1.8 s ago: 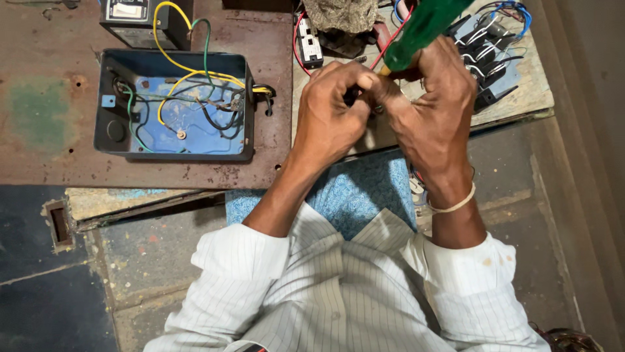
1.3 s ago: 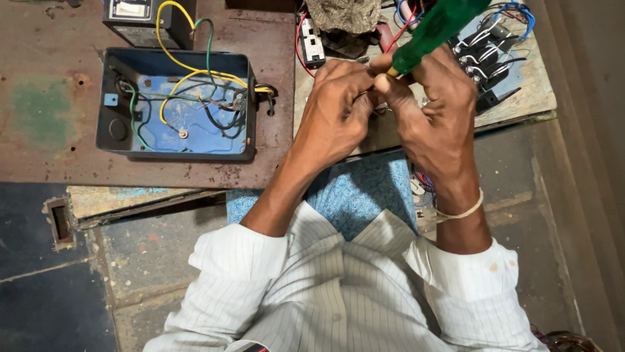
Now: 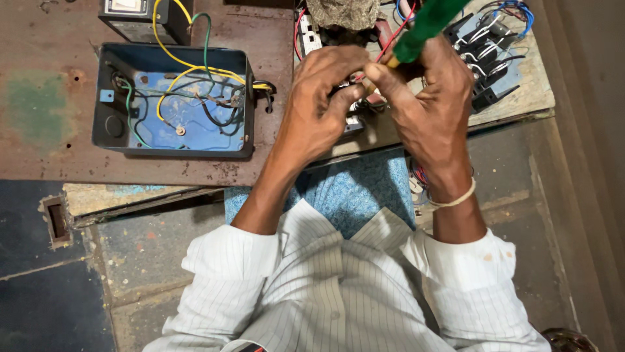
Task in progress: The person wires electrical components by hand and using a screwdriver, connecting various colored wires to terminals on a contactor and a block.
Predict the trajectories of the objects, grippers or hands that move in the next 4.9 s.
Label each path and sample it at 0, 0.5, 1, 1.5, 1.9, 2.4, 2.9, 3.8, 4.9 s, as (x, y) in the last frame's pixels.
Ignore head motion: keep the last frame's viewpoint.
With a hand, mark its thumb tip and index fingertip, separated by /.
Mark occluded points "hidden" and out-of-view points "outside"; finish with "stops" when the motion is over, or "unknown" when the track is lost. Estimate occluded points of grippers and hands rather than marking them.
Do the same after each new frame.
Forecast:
green-handled screwdriver with yellow shaft: (408, 48) (417, 43) (430, 48) (421, 43) (417, 40) (431, 36) (449, 31) (436, 39) (418, 23)
red wire: (393, 38) (381, 46) stops
left hand: (355, 91)/(365, 62) (357, 136)/(330, 57) (355, 137)/(330, 63) stops
right hand: (371, 66)/(394, 29) (372, 57)/(387, 55) (387, 77)/(426, 95) (370, 59)/(385, 59) (370, 68)/(388, 65) (375, 62)/(399, 70) (388, 56)/(393, 56) (379, 62)/(386, 58) (362, 52)/(383, 45)

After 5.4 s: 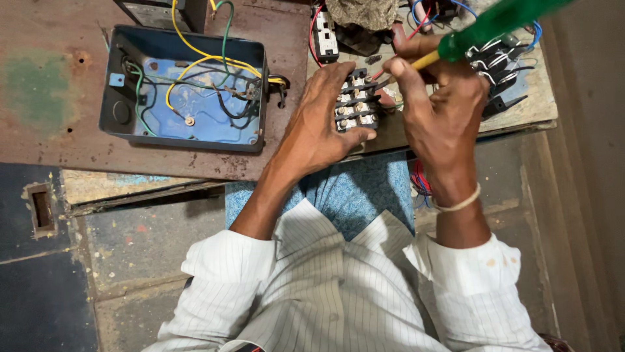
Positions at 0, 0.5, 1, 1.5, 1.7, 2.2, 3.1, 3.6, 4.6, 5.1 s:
green-handled screwdriver with yellow shaft: (452, 48) (447, 42) (451, 46) (448, 50) (452, 39) (449, 41) (445, 40) (449, 36) stops
right hand: (395, 62)/(404, 38) (388, 56)/(411, 54) (391, 66)/(399, 58) (396, 65)/(389, 66) (392, 55)/(408, 62) (400, 65)/(402, 36) (401, 61)/(397, 37) (390, 58)/(407, 47) (408, 67)/(411, 38) (402, 57)/(401, 54)

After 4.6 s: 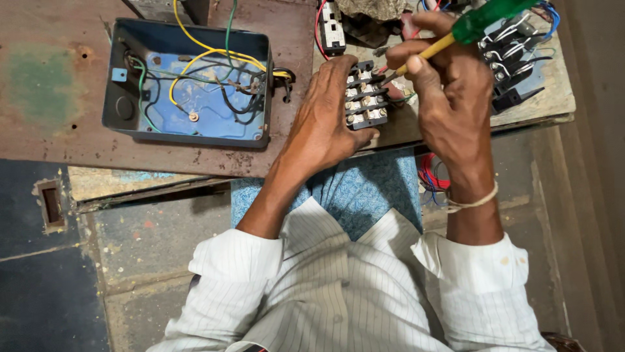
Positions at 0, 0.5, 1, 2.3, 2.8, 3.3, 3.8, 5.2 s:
green-handled screwdriver with yellow shaft: (468, 28) (465, 25) (492, 19) (482, 22) (449, 8) (456, 8) (455, 13) (452, 9)
right hand: (417, 59)/(421, 27) (411, 48)/(409, 45) (424, 30)/(431, 33) (407, 37)/(417, 40) (398, 31)/(415, 26) (397, 25)/(414, 25) (410, 46)/(403, 40) (401, 26)/(409, 27)

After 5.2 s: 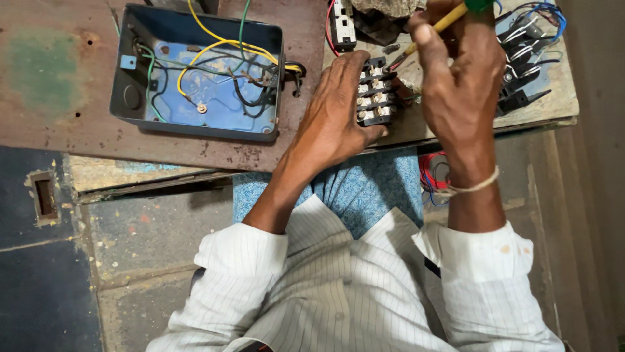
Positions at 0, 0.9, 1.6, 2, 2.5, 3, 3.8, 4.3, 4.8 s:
green-handled screwdriver with yellow shaft: (477, 2) (473, 9) (478, 6) (479, 6) (472, 6) (402, 0) outside (467, 2) outside
dirty beige cloth rag: (385, 5) (385, 5) (385, 5) (385, 5) (385, 5) (385, 5) outside (409, 3) (392, 17)
left hand: (383, 130)/(363, 50) (383, 133)/(364, 53) (383, 133)/(363, 55) (384, 133)/(362, 54) (384, 134)/(363, 54) (391, 133)/(366, 51) (390, 123)/(357, 36) (355, 91)/(346, 58) (352, 86)/(350, 66)
right hand: (423, 17)/(429, 20) (428, 37)/(416, 22) (416, 20)/(427, 23) (419, 29)/(430, 27) (427, 26)/(435, 14) (415, 29)/(430, 48) outside/(420, 3) outside outside

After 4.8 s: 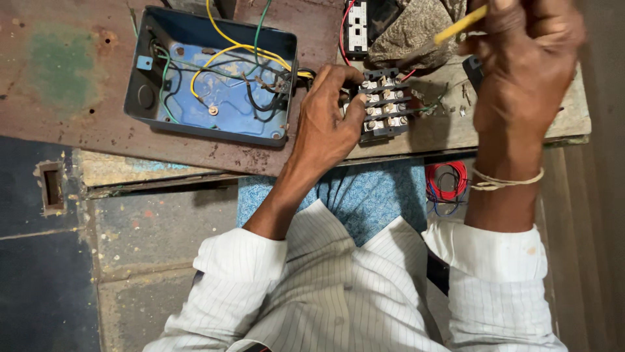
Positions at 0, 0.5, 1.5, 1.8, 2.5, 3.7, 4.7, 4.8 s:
green-handled screwdriver with yellow shaft: (483, 12) (468, 2) (436, 7) (424, 3) (425, 5) (427, 21) stops
right hand: outside/(491, 15) (436, 12)/(429, 14) (405, 31)/(398, 32) (396, 32)/(398, 25) (377, 37)/(397, 16) (376, 53)/(377, 27) (366, 44)/(385, 40) (383, 54)/(384, 23)

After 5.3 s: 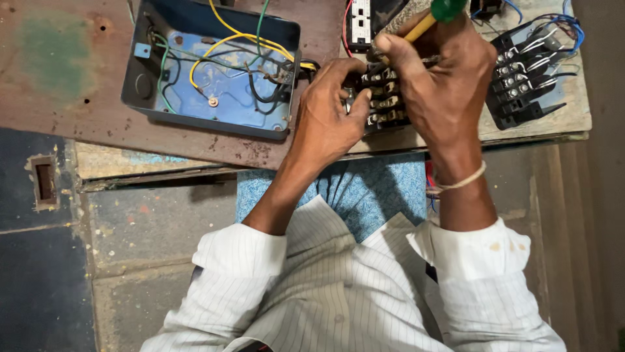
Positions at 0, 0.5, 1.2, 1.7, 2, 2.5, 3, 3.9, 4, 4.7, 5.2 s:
green-handled screwdriver with yellow shaft: (446, 8) (442, 5) (449, 3) (479, 11) (502, 15) (496, 14) (478, 16) (464, 19) (468, 20) (470, 16) (474, 15)
left hand: (366, 95)/(362, 67) (367, 93)/(362, 65) (369, 96)/(364, 66) (364, 99)/(366, 66) (356, 109)/(359, 68) (359, 108)/(361, 73) (357, 108)/(362, 68) (361, 110)/(373, 73) (362, 111)/(374, 74) (365, 110)/(377, 72) (364, 111)/(379, 76)
right hand: (387, 34)/(399, 31) (383, 26)/(394, 33) (401, 37)/(397, 34) (417, 34)/(414, 33) (435, 35)/(426, 39) (428, 35)/(423, 31) (416, 31)/(412, 27) (395, 46)/(407, 38) (398, 43)/(413, 35) (395, 41)/(417, 38) (400, 47)/(419, 28)

